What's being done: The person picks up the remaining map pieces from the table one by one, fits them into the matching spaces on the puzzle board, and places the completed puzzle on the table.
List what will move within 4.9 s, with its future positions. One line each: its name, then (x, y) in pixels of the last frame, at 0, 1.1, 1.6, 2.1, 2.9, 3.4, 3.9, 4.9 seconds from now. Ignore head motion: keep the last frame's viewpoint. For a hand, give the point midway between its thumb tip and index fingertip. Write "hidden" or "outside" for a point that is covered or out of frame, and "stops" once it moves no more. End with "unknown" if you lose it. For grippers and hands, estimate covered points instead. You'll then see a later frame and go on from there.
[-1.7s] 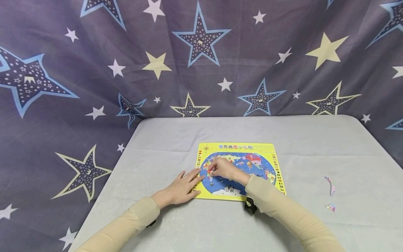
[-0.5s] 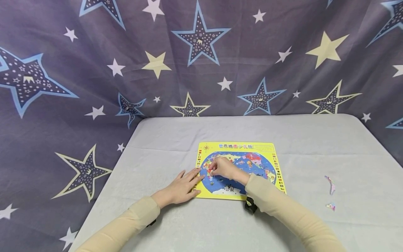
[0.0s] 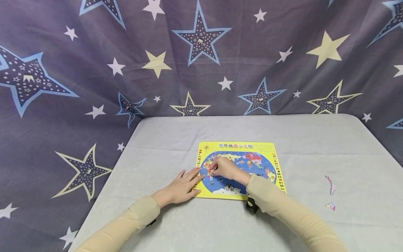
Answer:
right hand: (206, 172) (207, 172) (206, 172) (206, 172) (218, 168) (230, 168) (252, 169) (287, 178)

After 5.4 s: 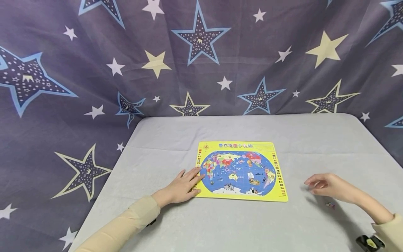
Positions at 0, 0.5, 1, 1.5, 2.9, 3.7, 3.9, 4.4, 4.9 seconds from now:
small multicolored map piece: (331, 205) (331, 205) (330, 204) (330, 204) (332, 204) (327, 199) (318, 195) (296, 188) (274, 180)
right hand: (303, 188) (316, 200) (321, 204) (322, 204) (326, 206) (321, 197) (313, 192) (292, 185) (270, 179)

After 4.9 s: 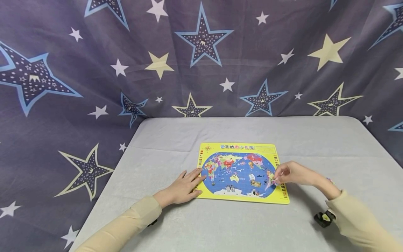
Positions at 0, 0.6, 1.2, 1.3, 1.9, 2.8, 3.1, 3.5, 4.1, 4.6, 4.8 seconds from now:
small multicolored map piece: (275, 182) (255, 178) (238, 178) (235, 177) (220, 178) (213, 177) stops
right hand: (272, 181) (252, 175) (234, 175) (231, 175) (216, 175) (209, 175) (208, 175) (207, 176) (207, 177) (208, 176) (210, 175)

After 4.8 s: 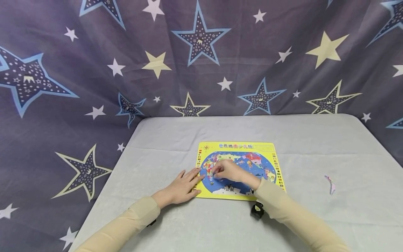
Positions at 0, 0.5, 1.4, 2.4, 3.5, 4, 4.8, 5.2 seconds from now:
right hand: (209, 175) (218, 172) (240, 168) (266, 168) (300, 171) (317, 172) (325, 179) (323, 180)

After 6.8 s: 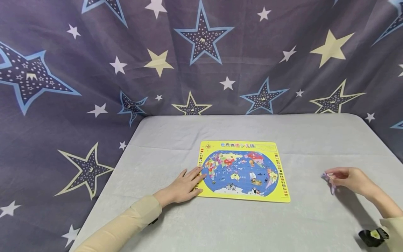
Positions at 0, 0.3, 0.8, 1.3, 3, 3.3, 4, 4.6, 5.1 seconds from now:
long curved map piece: (331, 181) (321, 179) (302, 175) (290, 173) (272, 176) stops
right hand: (322, 177) (311, 174) (295, 170) (283, 167) (265, 171) (264, 171) (263, 171) (264, 175) (263, 177)

